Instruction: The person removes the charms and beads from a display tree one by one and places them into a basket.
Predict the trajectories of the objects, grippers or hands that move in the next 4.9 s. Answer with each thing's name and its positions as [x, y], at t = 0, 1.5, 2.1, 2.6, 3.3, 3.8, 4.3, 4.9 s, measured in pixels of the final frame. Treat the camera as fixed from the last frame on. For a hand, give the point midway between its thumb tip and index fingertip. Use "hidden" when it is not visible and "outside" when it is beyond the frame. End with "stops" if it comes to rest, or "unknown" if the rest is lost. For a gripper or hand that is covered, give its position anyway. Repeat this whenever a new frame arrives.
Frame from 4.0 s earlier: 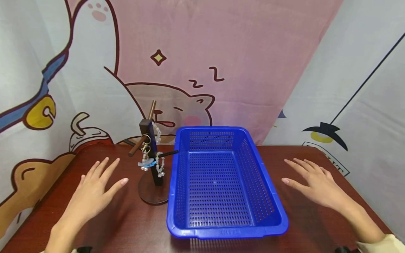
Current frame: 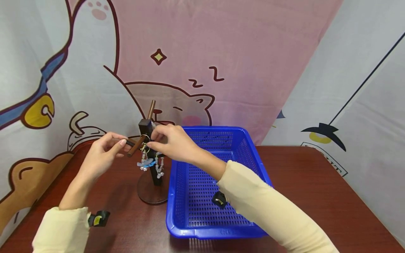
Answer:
blue dolphin charm keychain: [146, 159] [145, 163] [138, 170] [139, 175] [175, 160] [193, 155] [197, 162] [195, 180]
right hand: [154, 145] [150, 150] [141, 159] [145, 162] [181, 148] [199, 145] [203, 153] [200, 156]

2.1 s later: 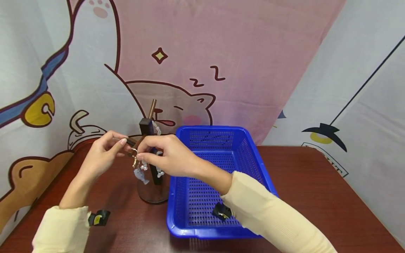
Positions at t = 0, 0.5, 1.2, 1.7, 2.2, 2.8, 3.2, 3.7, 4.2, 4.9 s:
blue dolphin charm keychain: [139, 169] [140, 175] [176, 159] [194, 155] [198, 162] [196, 179] stops
right hand: [142, 158] [145, 161] [182, 147] [200, 144] [203, 152] [200, 155] [193, 160] [178, 167] [168, 169] [163, 169]

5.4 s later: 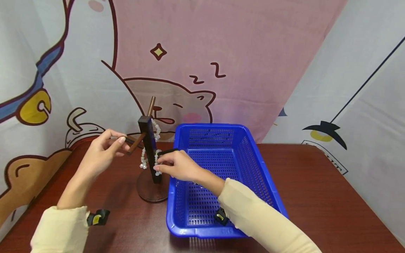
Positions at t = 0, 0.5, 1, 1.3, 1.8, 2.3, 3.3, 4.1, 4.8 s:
clear bead bracelet: [158, 162] [159, 162] [160, 164] [163, 163] [171, 159] [179, 156] [199, 158] [195, 181] [195, 181]
right hand: [159, 168] [159, 168] [160, 166] [163, 163] [172, 158] [182, 154] [203, 155] [205, 161] [187, 154]

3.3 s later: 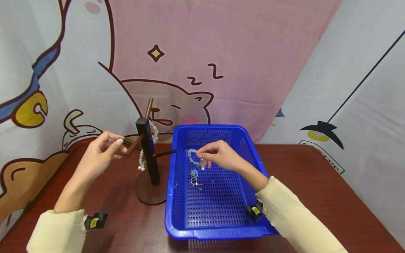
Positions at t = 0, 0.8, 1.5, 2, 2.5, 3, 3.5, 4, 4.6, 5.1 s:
clear bead bracelet: [197, 159] [193, 183] stops
left hand: [127, 140] [127, 140] [127, 140] [127, 140] [127, 139] [123, 147] [135, 157] [135, 156] [121, 149] [117, 138]
right hand: [202, 156] [203, 162] [185, 155] [175, 154] [176, 154] [176, 154] [175, 154] [178, 153] [174, 166] [165, 174]

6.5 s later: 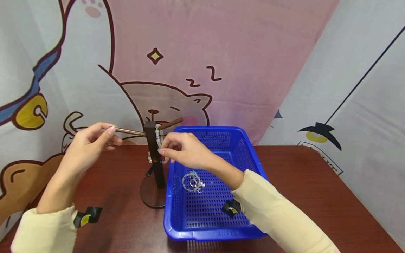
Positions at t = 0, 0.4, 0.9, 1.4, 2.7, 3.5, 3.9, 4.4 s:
clear bead bracelet: [159, 140] [159, 140] [159, 142] [159, 142] [162, 139] [175, 129] [183, 127] [194, 136]
right hand: [164, 154] [163, 148] [163, 152] [162, 148] [163, 142] [178, 130] [188, 128] [200, 137]

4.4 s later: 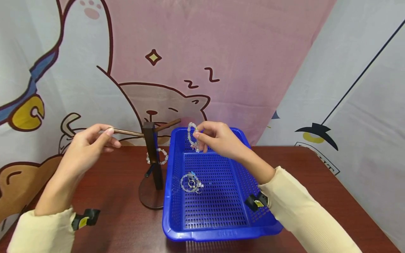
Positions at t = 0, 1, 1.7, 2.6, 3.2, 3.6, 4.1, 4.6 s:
clear bead bracelet: [193, 136] [199, 164] [194, 179] stops
left hand: [119, 132] [119, 132] [119, 133] [119, 132] [120, 132] [129, 143] [150, 170] [154, 177]
right hand: [199, 138] [205, 165] [203, 161] [185, 129] [181, 123] stops

